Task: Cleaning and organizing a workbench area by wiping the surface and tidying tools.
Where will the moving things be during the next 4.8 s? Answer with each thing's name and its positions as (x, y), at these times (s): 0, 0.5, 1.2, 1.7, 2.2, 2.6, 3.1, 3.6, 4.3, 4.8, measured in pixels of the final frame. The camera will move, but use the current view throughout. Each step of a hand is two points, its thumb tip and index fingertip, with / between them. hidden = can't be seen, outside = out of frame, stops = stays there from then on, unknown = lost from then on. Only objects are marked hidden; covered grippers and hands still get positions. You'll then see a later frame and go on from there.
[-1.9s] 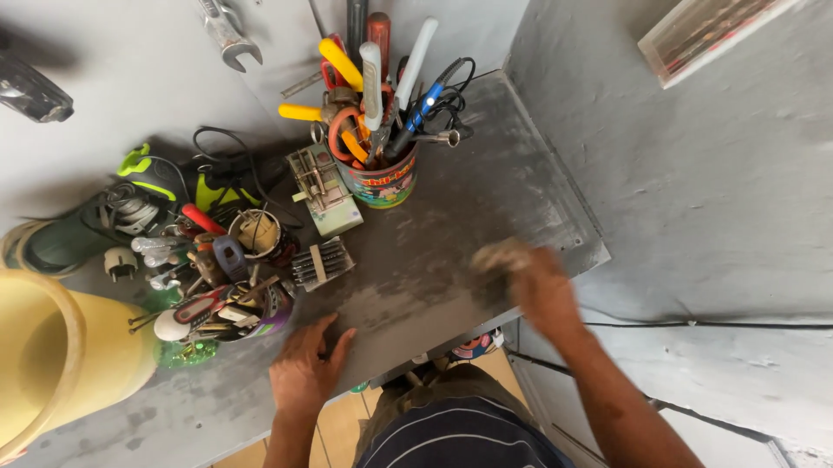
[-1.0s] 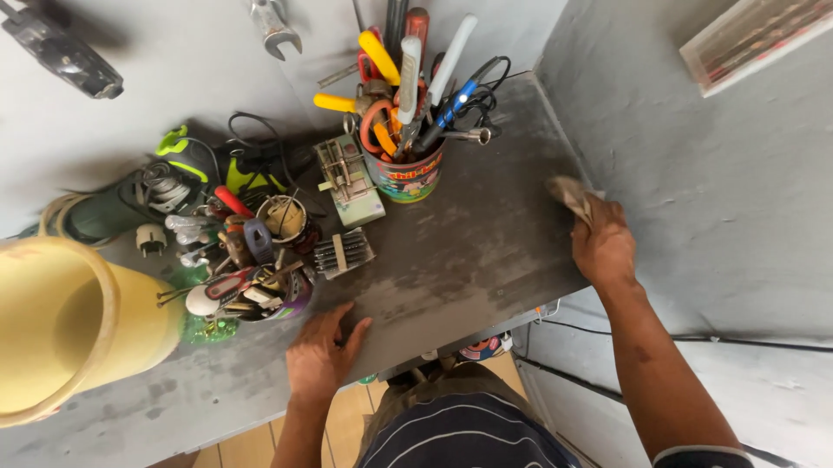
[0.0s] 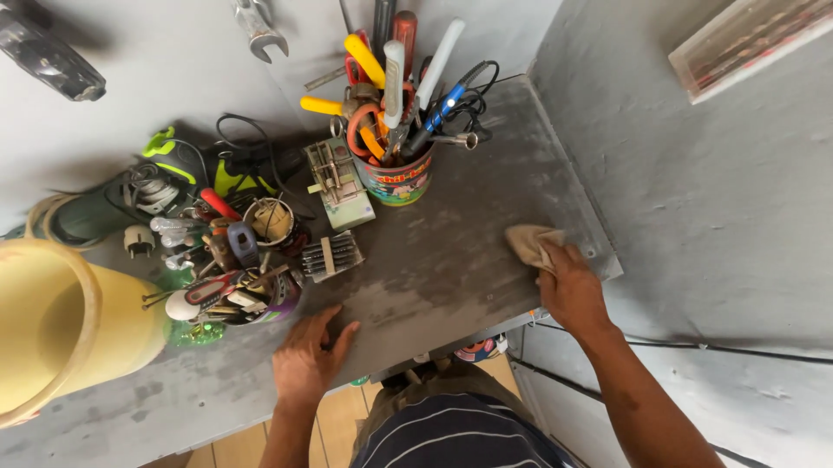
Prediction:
beige cleaning cloth: (534, 246) (599, 271) (451, 320) (379, 341) (438, 299) (434, 268) (295, 370) (292, 367) (451, 285) (460, 284)
left hand: (355, 326)/(335, 310) (348, 330)/(328, 312) (310, 350)/(290, 336) (302, 353)/(284, 339) (270, 355)/(252, 345) (266, 359)/(246, 349) (246, 358)/(233, 352) (235, 357)/(225, 350) (236, 354)/(225, 349) (245, 348)/(238, 341)
right hand: (554, 265)/(558, 236) (606, 294)/(621, 269) (478, 342)/(476, 308) (406, 358)/(402, 317) (442, 332)/(446, 294) (433, 309)/(432, 269) (317, 385)/(295, 361) (328, 392)/(302, 377) (458, 319)/(458, 287) (490, 309)/(484, 292)

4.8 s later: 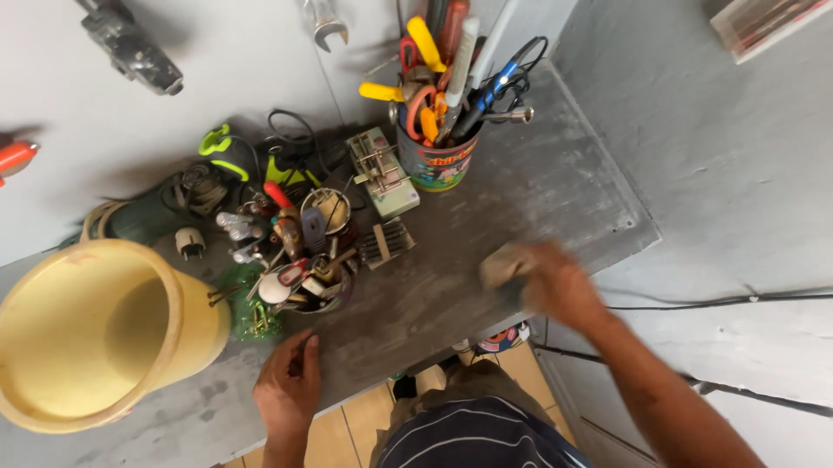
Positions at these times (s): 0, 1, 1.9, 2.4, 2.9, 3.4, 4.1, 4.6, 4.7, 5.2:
beige cleaning cloth: (505, 265) (545, 184) (470, 281) (493, 288) (516, 281) (460, 292) (471, 283) (515, 278) (506, 278) (492, 280)
left hand: (313, 339)/(305, 333) (391, 317)/(383, 309) (454, 311)/(444, 305) (463, 314)/(439, 296) (460, 305)/(431, 264) (426, 277)/(422, 270) (489, 309)/(445, 285) (491, 334)/(425, 269) (505, 349)/(444, 287) (413, 310)/(411, 281)
right hand: (537, 286)/(529, 270) (543, 209)/(544, 185) (489, 309)/(466, 263) (515, 264)/(509, 261) (538, 244)/(534, 244) (509, 270)/(508, 266) (500, 264)/(496, 258) (555, 241)/(552, 233) (538, 241)/(540, 239) (523, 242)/(527, 236)

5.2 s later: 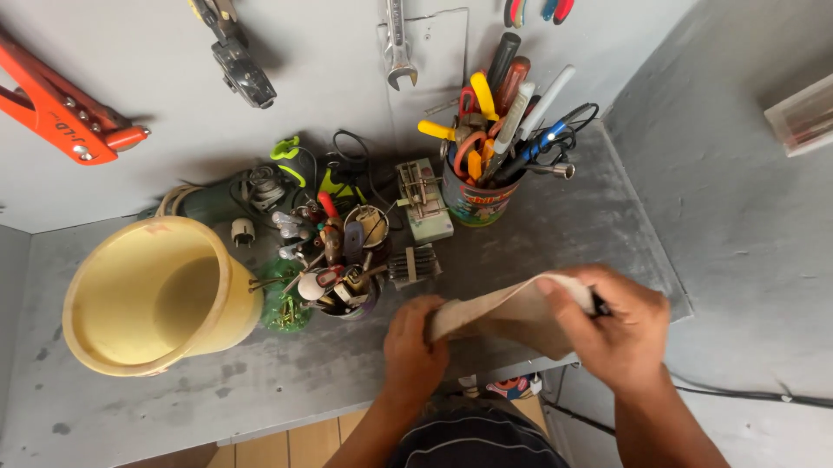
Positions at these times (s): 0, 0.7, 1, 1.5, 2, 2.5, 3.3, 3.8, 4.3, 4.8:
beige cleaning cloth: (514, 316) (552, 306) (495, 304) (477, 289) (504, 339) (514, 346) (517, 292) (514, 277) (539, 282) (553, 332)
left hand: (434, 330)/(437, 302) (410, 318)/(414, 311) (457, 292)/(464, 287) (474, 296)/(486, 286) (485, 320)/(501, 328) (490, 329)/(496, 337) (494, 345)/(493, 337) (482, 267)/(468, 246) (514, 291)/(506, 286) (540, 315)/(532, 304)
right hand: (548, 285)/(553, 281) (624, 245)/(623, 246) (533, 261)/(541, 260) (482, 295)/(482, 275) (554, 285)/(522, 239) (552, 345)/(549, 336) (582, 344)/(570, 333) (553, 247)/(572, 226) (548, 295)/(548, 273) (542, 286)/(526, 279)

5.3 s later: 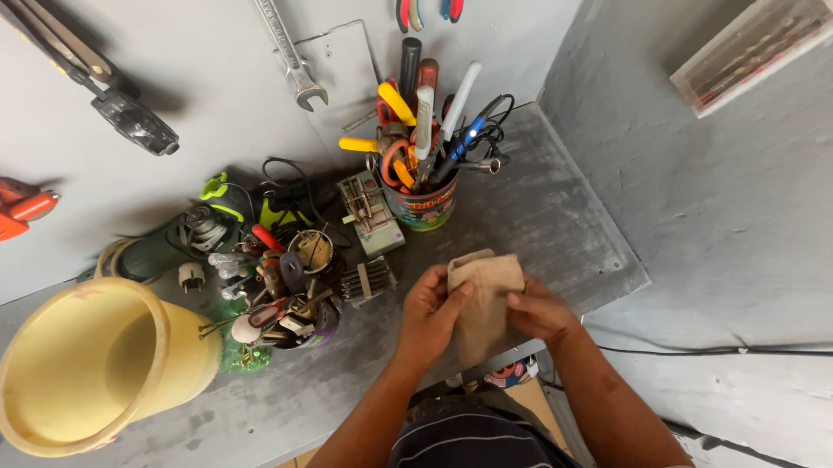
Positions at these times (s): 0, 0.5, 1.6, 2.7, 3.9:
beige cleaning cloth: (484, 302) (490, 313) (525, 133) (482, 165) (483, 165)
left hand: (468, 287)/(469, 274) (454, 279)/(460, 277) (480, 294)/(453, 265) (470, 299)/(447, 271) (468, 297)/(445, 269)
right hand: (511, 295)/(482, 272) (518, 289)/(476, 281) (528, 151)/(532, 129) (507, 139)/(508, 126) (514, 148)/(523, 128)

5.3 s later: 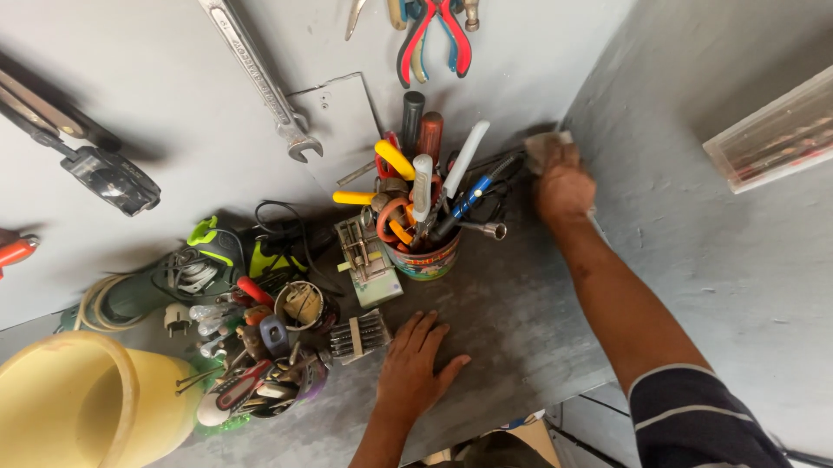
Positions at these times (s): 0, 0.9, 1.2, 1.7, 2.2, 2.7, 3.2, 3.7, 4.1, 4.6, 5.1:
beige cleaning cloth: (545, 149) (550, 177) (545, 177) (543, 166) (559, 197) (577, 225) (545, 235) (476, 267) (566, 204) (584, 242) (559, 281)
left hand: (466, 360)/(444, 328) (466, 363)/(443, 329) (465, 362)/(442, 328) (466, 360)/(443, 326) (465, 361)/(444, 327) (465, 362)/(442, 328) (464, 362)/(442, 328) (461, 366)/(440, 330) (414, 412)/(398, 387) stops
right hand: (539, 182)/(554, 144) (552, 203)/(559, 166) (546, 195)/(558, 171) (545, 186)/(557, 169) (562, 215)/(574, 200) (571, 243)/(592, 228) (552, 265)/(566, 264) (482, 275)/(490, 254) (565, 230)/(582, 193) (587, 263)/(605, 236) (564, 309)/(587, 271)

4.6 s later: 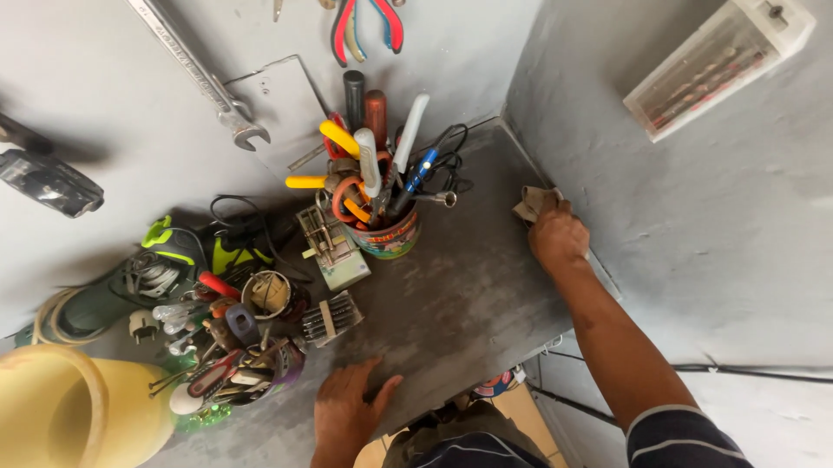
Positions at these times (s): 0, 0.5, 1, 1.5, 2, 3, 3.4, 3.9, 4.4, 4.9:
beige cleaning cloth: (536, 203) (517, 243) (529, 219) (412, 298) (541, 212) (582, 273) (581, 296) (590, 288) (581, 287) (478, 352)
right hand: (541, 222)/(555, 194) (525, 268)/(542, 229) (517, 236)/(540, 206) (428, 316)/(420, 280) (543, 233)/(556, 202) (585, 300)/(595, 255) (583, 321)/(597, 284) (592, 316)/(604, 274) (581, 313)/(594, 274) (490, 386)/(481, 335)

